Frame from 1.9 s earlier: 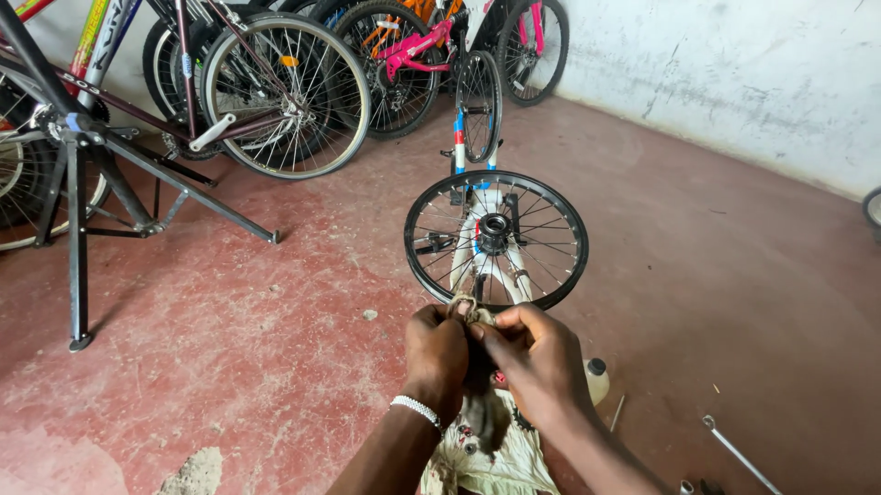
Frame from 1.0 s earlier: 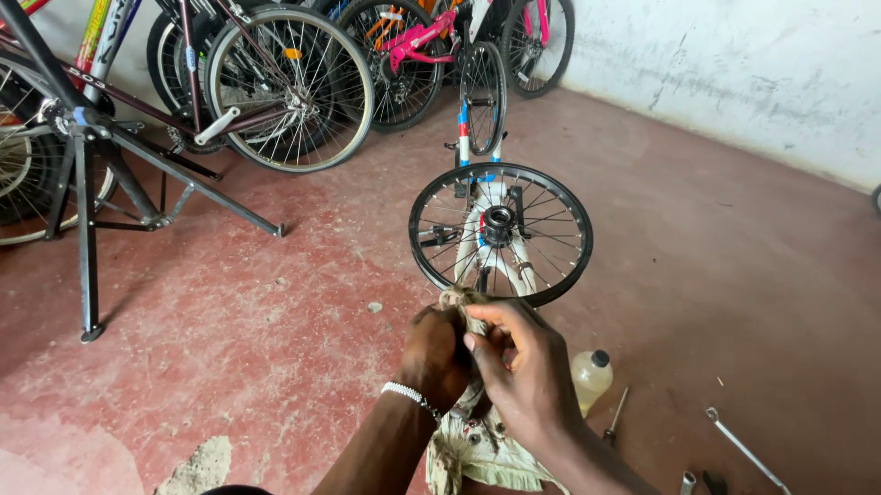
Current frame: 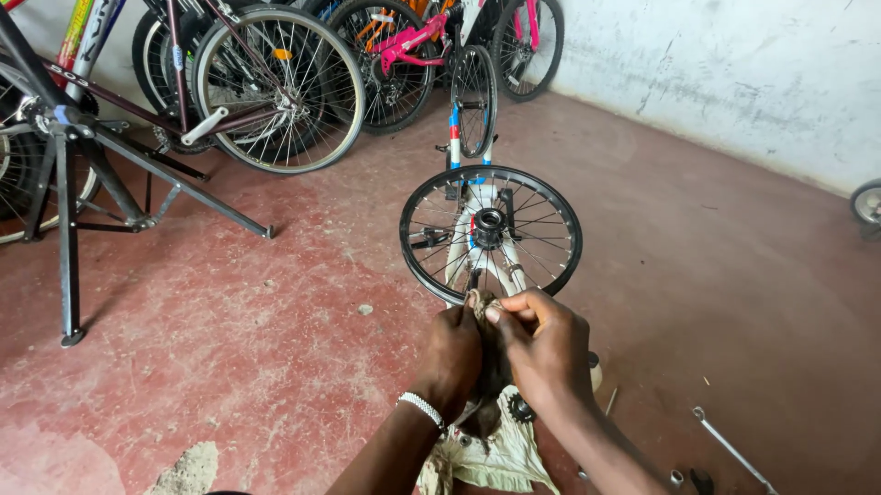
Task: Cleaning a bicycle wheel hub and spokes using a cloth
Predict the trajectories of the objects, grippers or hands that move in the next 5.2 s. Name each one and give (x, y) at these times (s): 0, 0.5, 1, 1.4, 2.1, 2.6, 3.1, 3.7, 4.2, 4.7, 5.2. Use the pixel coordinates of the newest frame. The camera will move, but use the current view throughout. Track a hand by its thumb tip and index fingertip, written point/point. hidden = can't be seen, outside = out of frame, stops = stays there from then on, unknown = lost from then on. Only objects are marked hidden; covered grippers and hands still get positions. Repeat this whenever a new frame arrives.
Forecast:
greasy grey-beige rag: (487, 364) (505, 367) (489, 349) (496, 341) (470, 377) (445, 391) (442, 413) (443, 443) (445, 449) (445, 452) (456, 432)
thin metal ring: (476, 300) (504, 299) hidden hidden hidden hidden hidden (515, 451) stops
left hand: (474, 307)/(487, 328) (509, 306)/(511, 324) (472, 283)/(477, 309) (483, 293)/(477, 334) (440, 310)/(454, 339) (438, 379)/(435, 391) (441, 408)/(428, 422) (438, 427)/(431, 440) (438, 436)/(431, 448) (437, 435)/(430, 448) (445, 401)/(445, 419)
right hand: (498, 318)/(502, 312) (524, 311)/(516, 299) (509, 311)/(499, 311) (505, 313)/(503, 323) (479, 326)/(495, 333) (520, 406)/(519, 417) (513, 430)/(514, 412) (475, 420)/(466, 404) (476, 423)/(471, 418) (477, 420)/(476, 413) (468, 405)/(468, 400)

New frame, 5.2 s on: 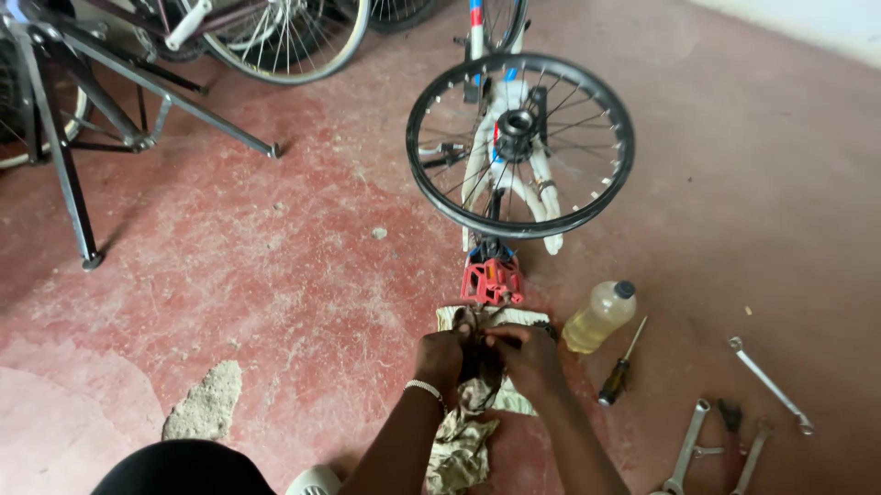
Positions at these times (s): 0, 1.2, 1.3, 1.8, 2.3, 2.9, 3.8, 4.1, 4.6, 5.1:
greasy grey-beige rag: (476, 364) (506, 365) (514, 351) (532, 355) (520, 369) (525, 343) (535, 390) (524, 362) (518, 362) (493, 407)
small metal nut: hidden (519, 304) (524, 305) (541, 301) (537, 288) (532, 271) hidden hidden hidden hidden
left hand: (464, 333)/(464, 351) (521, 299)/(504, 316) (532, 298)/(508, 312) (549, 309)/(520, 266) (529, 315)/(509, 301) (504, 278)/(496, 269) (517, 305)/(506, 300) (509, 301)/(510, 287) (508, 284)/(509, 299) (453, 252)/(477, 270)
right hand: (489, 340)/(488, 334) (536, 321)/(540, 295) (559, 314)/(559, 286) (565, 290)/(574, 277) (564, 305)/(563, 292) (540, 290)/(549, 282) (548, 280)/(552, 326) (521, 306)/(513, 293) (511, 277)/(511, 261) (480, 314)/(476, 277)

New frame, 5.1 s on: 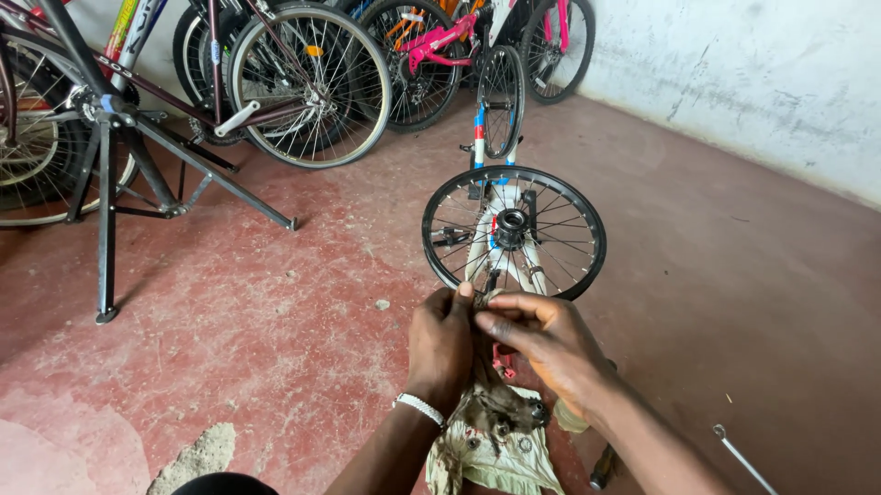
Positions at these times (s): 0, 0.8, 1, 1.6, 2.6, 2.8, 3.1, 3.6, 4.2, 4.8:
greasy grey-beige rag: (489, 392) (483, 353) (492, 344) (493, 356) (540, 328) (517, 338) (493, 341) (497, 323) (508, 332) (507, 332)
small metal nut: hidden hidden hidden hidden hidden (589, 281) (579, 282) (562, 284) (541, 288) (535, 294)
left hand: (469, 290)/(481, 305) (473, 309)/(482, 311) (473, 306)/(489, 311) (472, 312)/(477, 307) (521, 354)/(511, 354) (515, 327)/(524, 326) (479, 306)/(492, 314) (488, 308)/(505, 309) (485, 296)/(510, 304) (481, 290)/(512, 312)
right hand: (484, 328)/(481, 309) (505, 337)/(508, 326) (510, 331)/(512, 323) (503, 327)/(512, 310) (583, 284)/(581, 272) (591, 289)/(588, 280) (521, 328)/(507, 302) (508, 330)/(500, 301) (543, 290)/(539, 295) (512, 317)/(512, 308)

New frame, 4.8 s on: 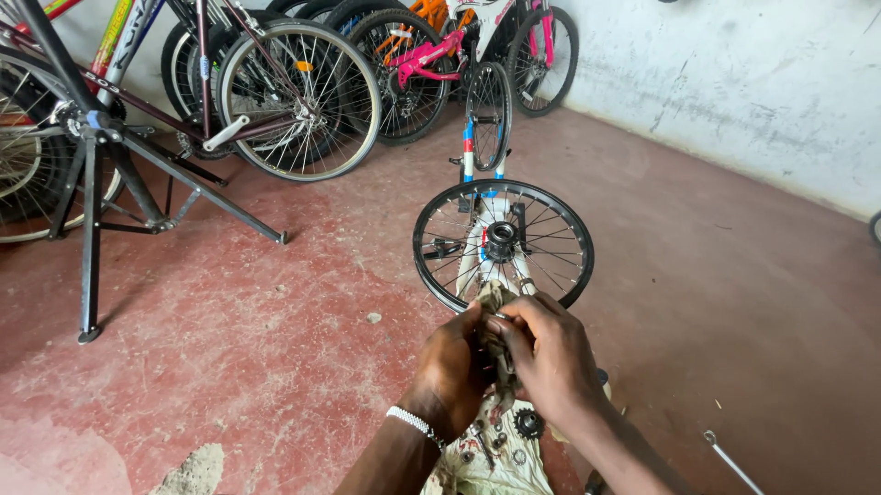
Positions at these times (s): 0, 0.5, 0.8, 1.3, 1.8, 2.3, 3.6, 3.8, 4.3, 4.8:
greasy grey-beige rag: (496, 344) (491, 332) (495, 326) (505, 360) (502, 393) (504, 379) (497, 394) (501, 388) (507, 403) (493, 399)
small metal nut: (523, 305) (518, 310) (530, 304) (523, 308) (502, 311) hidden (500, 302) (504, 301) (510, 315) (508, 315)
left hand: (469, 301)/(500, 323) (481, 321)/(490, 320) (485, 329)/(456, 290) (482, 329)/(489, 314) (500, 325)/(502, 310) (491, 319)/(504, 314) (495, 315)/(500, 307) (495, 311)/(505, 307) (502, 324)/(497, 316) (499, 325)/(499, 318)
right hand: (500, 328)/(500, 320) (528, 309)/(513, 311) (537, 302)/(530, 303) (526, 305)/(519, 319) (511, 311)/(502, 318) (515, 305)/(504, 302) (518, 321)/(510, 305) (523, 319)/(514, 303) (521, 327)/(518, 308) (515, 331)/(511, 298)

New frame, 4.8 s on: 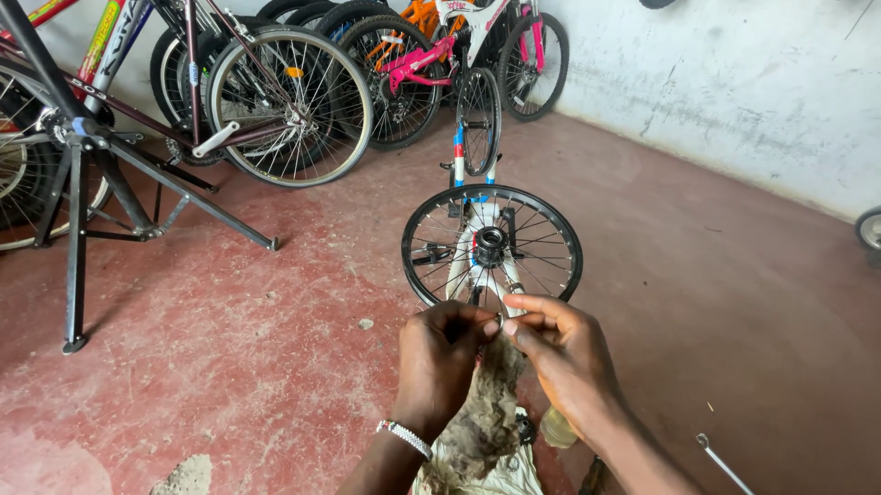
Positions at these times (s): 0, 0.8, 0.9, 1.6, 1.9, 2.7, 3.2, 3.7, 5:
greasy grey-beige rag: (485, 406) (449, 419) (455, 417) (496, 359) (513, 383) (505, 384) (481, 342) (498, 403) (502, 382)
small metal nut: (500, 320) hidden hidden hidden hidden hidden (482, 329) (497, 325) (482, 320)
left hand: (491, 331)/(491, 324) (379, 281)/(385, 279) (363, 271)/(369, 273) (477, 329)/(479, 311) (492, 335)/(498, 332) (482, 331)/(480, 330) (469, 341)/(473, 333) (475, 343)/(487, 313) (467, 325)/(473, 319)
right hand: (506, 337)/(502, 304) (452, 381)/(456, 402) (455, 383)/(449, 389) (497, 354)/(490, 327) (499, 335)/(499, 322) (499, 348)/(499, 321) (497, 360)/(484, 323) (503, 319)/(492, 328) (499, 349)/(493, 331)

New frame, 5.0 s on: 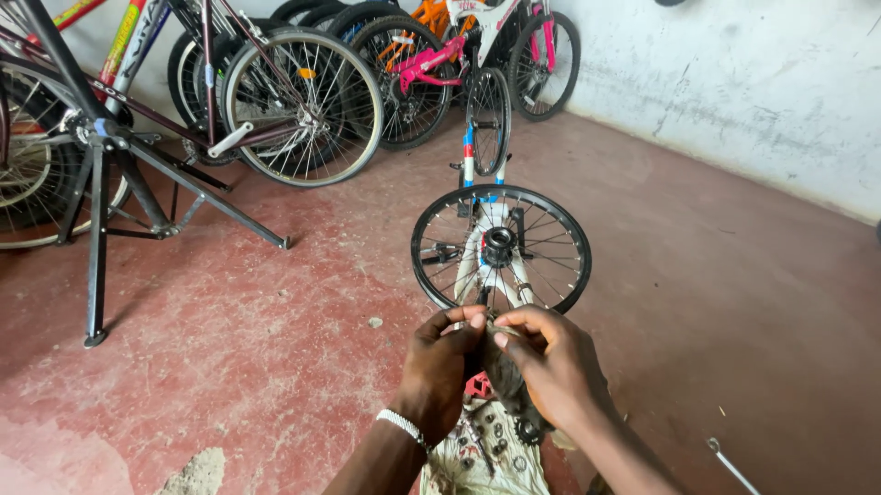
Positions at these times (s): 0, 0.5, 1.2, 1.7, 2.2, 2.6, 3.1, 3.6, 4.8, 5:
greasy grey-beige rag: (509, 378) (506, 377) (498, 415) (506, 368) (547, 396) (553, 391) (553, 357) (534, 379) (524, 384) (524, 390)
left hand: (475, 321)/(480, 315) (487, 349)/(494, 337) (476, 316)/(486, 311) (491, 317)/(490, 318) (487, 310)/(491, 316) (458, 300)/(459, 302) (485, 306)/(499, 324) (492, 312)/(503, 318) (502, 327)/(490, 324) (527, 343)/(523, 343)
right hand: (506, 345)/(501, 327) (512, 321)/(512, 320) (494, 333)/(495, 334) (505, 336)/(501, 323) (509, 351)/(519, 343) (521, 343)/(533, 348) (552, 313)/(532, 320) (546, 324)/(536, 324) (555, 330)/(538, 300) (544, 329)/(545, 305)

